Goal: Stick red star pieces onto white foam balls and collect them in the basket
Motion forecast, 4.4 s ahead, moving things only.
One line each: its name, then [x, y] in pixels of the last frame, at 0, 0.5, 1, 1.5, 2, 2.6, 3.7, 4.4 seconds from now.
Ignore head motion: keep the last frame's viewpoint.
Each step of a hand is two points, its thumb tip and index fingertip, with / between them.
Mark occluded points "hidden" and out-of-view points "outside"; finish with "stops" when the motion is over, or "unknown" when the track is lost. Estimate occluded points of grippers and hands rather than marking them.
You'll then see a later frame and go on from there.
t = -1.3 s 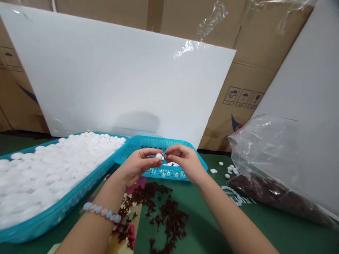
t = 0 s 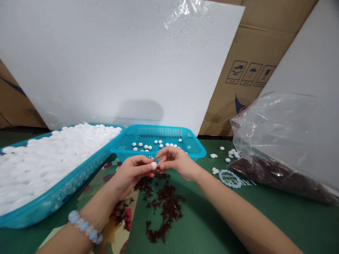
white foam ball: [154, 166] [152, 165] [152, 165] [152, 166] [152, 165] [152, 167] [154, 175] [149, 164]
left hand: [158, 166]/[156, 165] [157, 166]/[154, 164] [156, 166]/[154, 164] [157, 166]/[154, 164] [157, 165]/[154, 165] [155, 170]/[149, 171] [158, 178]/[153, 177] [152, 168]/[149, 159]
right hand: [157, 168]/[157, 158] [156, 166]/[158, 157] [156, 166]/[158, 159] [156, 166]/[158, 160] [155, 167]/[158, 160] [153, 170]/[160, 162] [156, 175]/[158, 170] [154, 165]/[154, 165]

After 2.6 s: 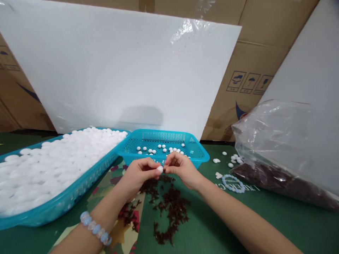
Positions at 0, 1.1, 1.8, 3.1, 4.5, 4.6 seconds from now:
white foam ball: [160, 169] [161, 177] [157, 166] [157, 166] hidden hidden
left hand: [162, 172]/[157, 173] [166, 180]/[161, 178] [161, 170]/[157, 161] [163, 171]/[159, 162] [77, 172]/[76, 175] [71, 174]/[71, 174]
right hand: [161, 172]/[167, 165] [163, 177]/[166, 172] [162, 168]/[162, 167] [159, 168]/[160, 165] [163, 150]/[164, 151] [162, 150]/[160, 151]

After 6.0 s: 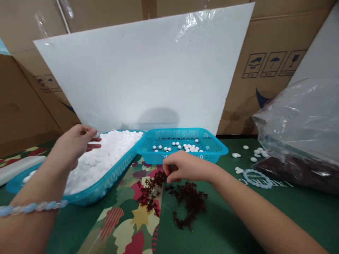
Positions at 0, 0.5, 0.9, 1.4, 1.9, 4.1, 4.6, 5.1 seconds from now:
white foam ball: hidden hidden [159, 128] [170, 127] [175, 122] hidden [178, 130] [181, 130]
red star piece: hidden hidden hidden hidden [180, 119] [180, 128] [182, 128] hidden
right hand: [168, 183]/[172, 181] [184, 146]/[177, 149] [176, 138]/[177, 135] [176, 137]/[175, 131] [181, 128]/[188, 113] [178, 125]/[187, 127] [177, 129]/[190, 130] [181, 124]/[190, 131]

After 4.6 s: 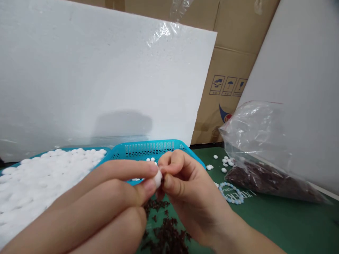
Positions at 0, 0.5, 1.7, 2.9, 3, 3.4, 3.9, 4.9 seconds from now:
white foam ball: [157, 178] [161, 173] [146, 191] [155, 190] [155, 190] hidden [147, 184] [148, 191]
red star piece: [163, 180] hidden [157, 187] [162, 191] [163, 192] hidden [147, 185] [150, 184]
left hand: [132, 213]/[144, 197] [144, 217]/[166, 213] unknown

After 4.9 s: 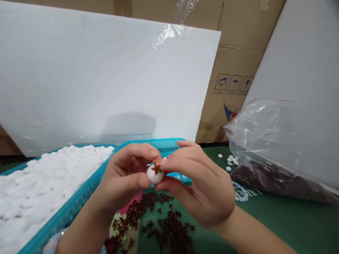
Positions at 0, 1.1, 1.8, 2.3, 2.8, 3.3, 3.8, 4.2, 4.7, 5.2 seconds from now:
white foam ball: [155, 174] [158, 183] [158, 178] [154, 178] [160, 168] [163, 161] [163, 160] [164, 160] [165, 163] [161, 158]
red star piece: [156, 168] [162, 174] [161, 175] [159, 169] [165, 167] [160, 166] [161, 159] [163, 155] [163, 157] [159, 157]
left hand: [154, 181]/[157, 159] [156, 197]/[165, 177] [159, 192]/[156, 166] [159, 206]/[154, 160] [162, 182]/[157, 159] [158, 170]/[155, 156] [160, 166]/[159, 150] [161, 163]/[165, 149] [163, 162]/[164, 149] [161, 165]/[154, 143]
right hand: [156, 178]/[156, 170] [158, 181]/[159, 182] [167, 177]/[162, 177] [161, 177]/[160, 173] [170, 169]/[163, 173] [172, 163]/[168, 169] [167, 165]/[168, 168] [165, 168]/[166, 172] [168, 170]/[165, 180] [168, 162]/[167, 161]

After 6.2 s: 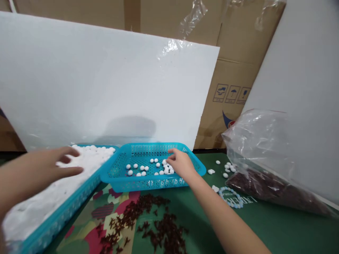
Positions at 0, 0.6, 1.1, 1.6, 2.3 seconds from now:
left hand: [94, 160]/[89, 158] [66, 193]/[63, 193] [24, 205]/[14, 219] unknown
right hand: [165, 157]/[166, 155] [150, 244]/[142, 237] [149, 225]/[147, 232] [152, 212]/[150, 221] [181, 182]/[179, 167]

